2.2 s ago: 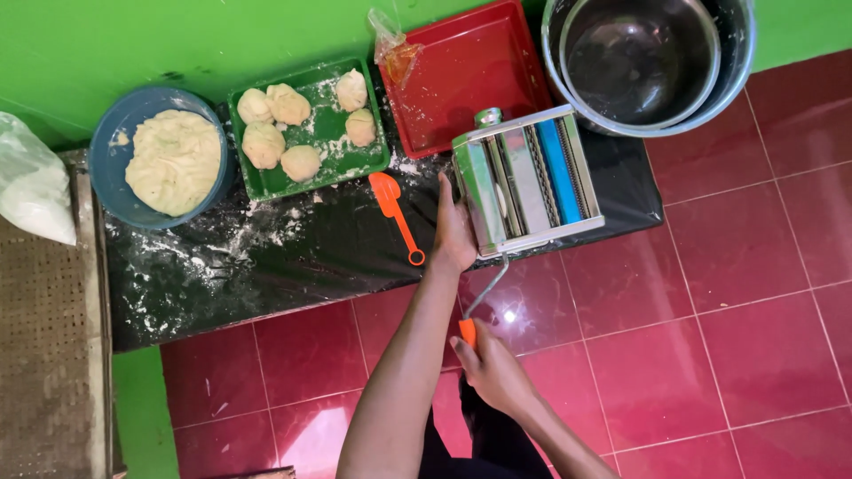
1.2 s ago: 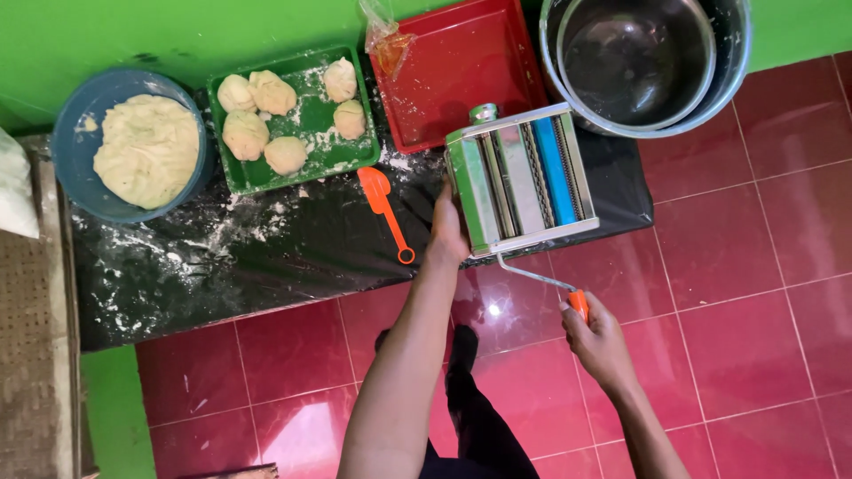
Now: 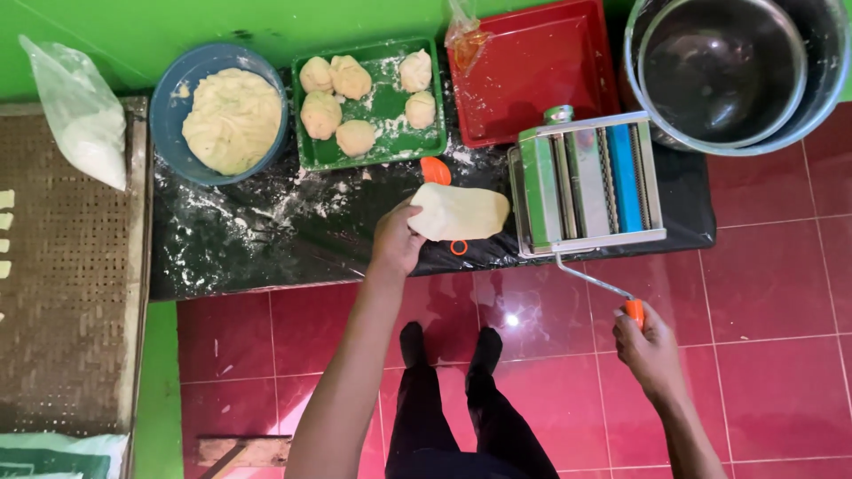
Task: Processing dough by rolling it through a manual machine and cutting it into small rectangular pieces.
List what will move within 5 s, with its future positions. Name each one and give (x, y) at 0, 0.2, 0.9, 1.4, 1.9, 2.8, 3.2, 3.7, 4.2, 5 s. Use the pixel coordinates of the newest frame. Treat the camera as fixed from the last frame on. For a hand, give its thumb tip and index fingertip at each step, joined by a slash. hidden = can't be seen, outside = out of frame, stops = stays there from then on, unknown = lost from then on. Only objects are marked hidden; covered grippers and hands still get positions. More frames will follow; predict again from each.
pasta machine crank with orange grip: (634, 311) (639, 317) (642, 319) (643, 323) (644, 362) stops
orange plastic spatula: (438, 176) (438, 176) (438, 176) (438, 176) (438, 176) (461, 214) (452, 228) (334, 251) (303, 261) (307, 262)
flat oval dough sheet: (459, 213) (450, 214) (445, 214) (427, 205) (388, 230) (401, 247) stops
left hand: (415, 207)/(424, 193) (405, 211)/(413, 197) (396, 209)/(404, 196) (404, 202)/(414, 182) (329, 234)/(336, 222) (330, 253)/(326, 242) (361, 276)/(341, 242) (359, 290)/(326, 265) (351, 294)/(320, 267) (356, 294)/(321, 271)
right hand: (618, 314)/(619, 321) (621, 313)/(625, 320) (623, 314)/(626, 326) (633, 316)/(666, 304) (530, 349)/(541, 334) (488, 246)/(502, 241) (485, 262)/(491, 250) (388, 259)/(383, 250) (368, 262)/(348, 252) (367, 262)/(348, 251)

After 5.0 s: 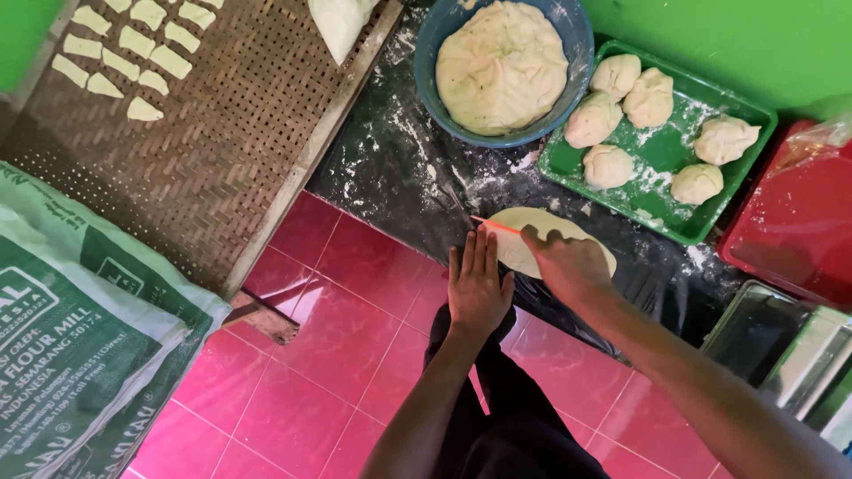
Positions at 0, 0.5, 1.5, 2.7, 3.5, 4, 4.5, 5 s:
orange plastic spatula: (506, 229) (522, 230) (576, 251) (663, 287) (675, 266) stops
left hand: (511, 275)/(490, 234) (511, 271)/(489, 231) (513, 257)/(495, 215) (512, 252)/(495, 210) (488, 223)/(482, 223) (489, 222)/(492, 214) (503, 215)/(494, 209) (480, 227)/(477, 235)
right hand: (547, 253)/(533, 231) (566, 257)/(547, 234) (619, 278)/(596, 255) (718, 322)/(690, 291) (609, 280)/(617, 282) (604, 264)/(609, 268) (604, 268)/(606, 268) (564, 249)/(566, 248)

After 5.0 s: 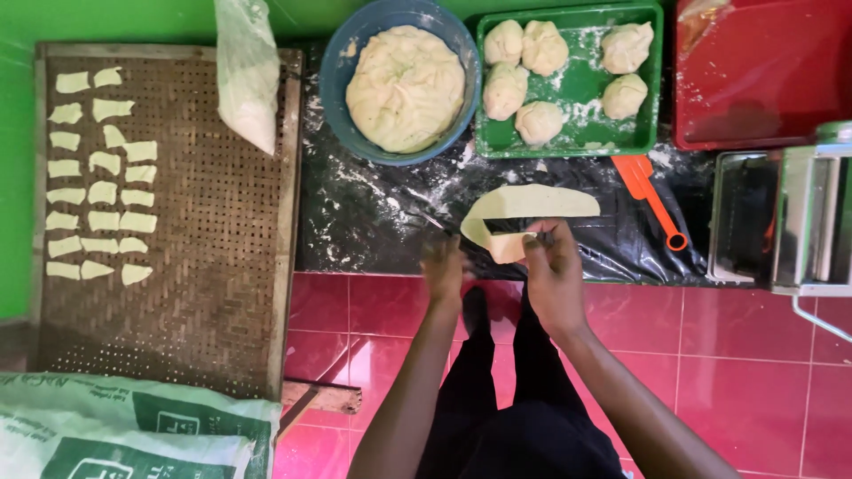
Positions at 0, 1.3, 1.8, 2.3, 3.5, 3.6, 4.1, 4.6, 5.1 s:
orange plastic spatula: (647, 193) (653, 184) (631, 208) (511, 211) (502, 213) (501, 211) (503, 233) (530, 218) (516, 203)
long dough strip: (498, 243) (465, 254) (430, 257) stops
left hand: (457, 238)/(460, 244) (395, 243)/(392, 236) (465, 229)/(462, 212) (484, 245)/(478, 214) (492, 237)/(485, 202) (490, 236)/(486, 201) (489, 241)/(484, 198) (493, 235)/(488, 199) (501, 243)/(499, 204)
right hand: (527, 239)/(528, 236) (641, 224)/(667, 199) (631, 240)/(641, 229) (522, 249)/(528, 227) (504, 262)/(518, 239) (506, 255)/(518, 235) (513, 273)/(521, 255) (536, 253)/(542, 237) (525, 244)/(529, 228)

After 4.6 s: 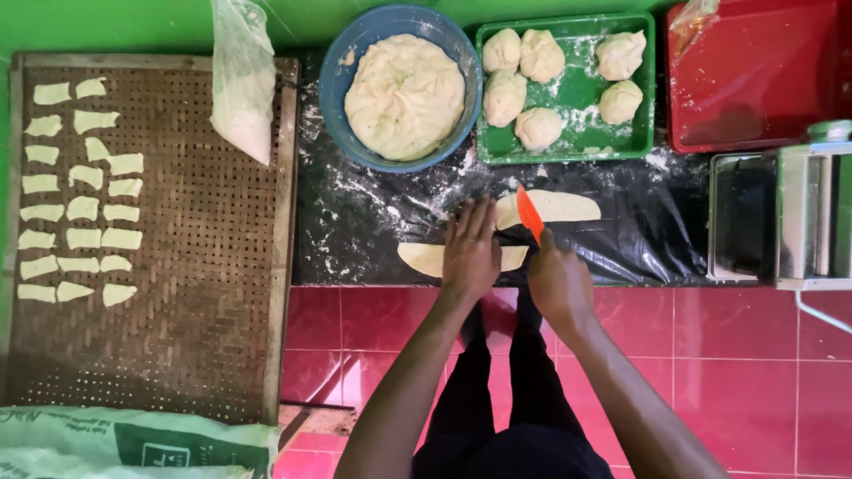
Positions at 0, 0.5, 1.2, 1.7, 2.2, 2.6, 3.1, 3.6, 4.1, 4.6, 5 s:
orange plastic spatula: (530, 217) (515, 203) (516, 219) (526, 238) (544, 229) (538, 208) (532, 205) (530, 202) (526, 199) (527, 206) (536, 232)
left hand: (492, 236)/(486, 199) (500, 244)/(497, 205) (504, 245)/(498, 203) (508, 238)/(497, 203) (508, 237)/(494, 203) (519, 228)/(510, 195) (506, 199)/(506, 196) (512, 220)/(514, 199) (514, 231)/(509, 203) stops
right hand: (538, 252)/(543, 236) (527, 243)/(530, 228) (530, 257)/(535, 241) (542, 276)/(545, 261) (559, 270)/(560, 248) (550, 245)/(554, 219) (546, 241)/(550, 218) (545, 246)/(547, 222) (538, 245)/(545, 220) (543, 248)/(546, 235) (554, 270)/(555, 256)

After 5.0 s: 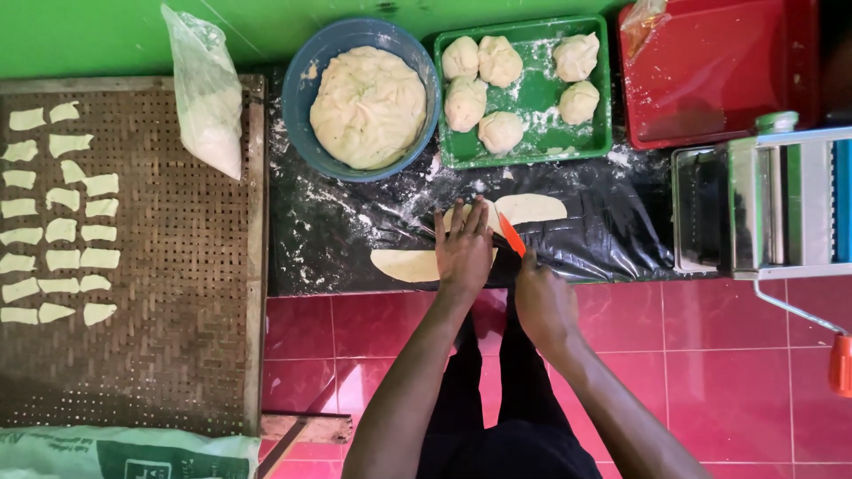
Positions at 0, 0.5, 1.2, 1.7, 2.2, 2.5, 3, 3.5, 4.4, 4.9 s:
orange plastic spatula: (513, 237) (526, 254) (524, 201) (526, 199) (525, 195) (522, 194) (525, 220) (553, 231) (531, 196) (549, 243)
left hand: (490, 231)/(483, 204) (487, 231)/(482, 203) (503, 221)/(498, 195) (506, 221)/(495, 194) (509, 222)/(505, 197) (505, 227)/(507, 192) (505, 227)/(505, 190) (509, 223)/(505, 191) (528, 233)/(521, 193) (525, 235)/(518, 196)
right hand: (530, 273)/(532, 259) (546, 296)/(546, 272) (540, 237)/(542, 216) (539, 235)/(543, 218) (538, 234)/(542, 217) (537, 231)/(543, 213) (543, 263)/(546, 243) (569, 265)/(570, 244) (535, 237)/(553, 218) (570, 288)/(574, 256)

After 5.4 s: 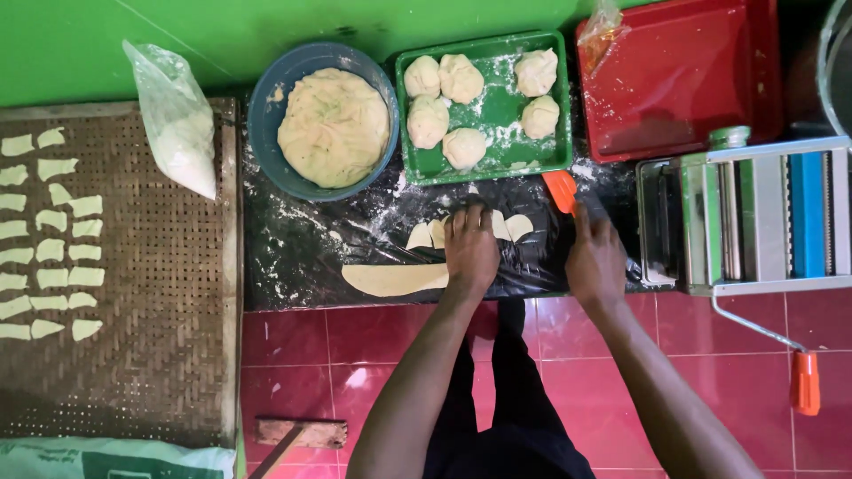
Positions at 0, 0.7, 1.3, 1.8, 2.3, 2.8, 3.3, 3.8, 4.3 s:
orange plastic spatula: (564, 197) (553, 212) stops
small cut dough piece: (499, 225) (494, 231) (484, 231) (310, 255) (130, 345) (125, 354) (112, 361) (100, 328) (100, 328)
small cut dough piece: (519, 226) (509, 238) (491, 224) (325, 235) (126, 320) (119, 336) (112, 312) stops
left hand: (488, 233)/(489, 210) (483, 224)/(483, 218) (473, 235)/(475, 228) (309, 254)/(306, 246) (125, 347)/(126, 341) (129, 361)/(117, 353) (123, 368)/(101, 367) (205, 289)/(177, 285) (391, 243)/(387, 232)
right hand: (582, 243)/(580, 202) (518, 233)/(514, 227) (504, 220)/(498, 209) (337, 226)/(332, 220) (126, 314)/(122, 311) (109, 335)/(105, 337) (129, 315)/(119, 311) (265, 255)/(255, 249) (481, 226)/(473, 214)

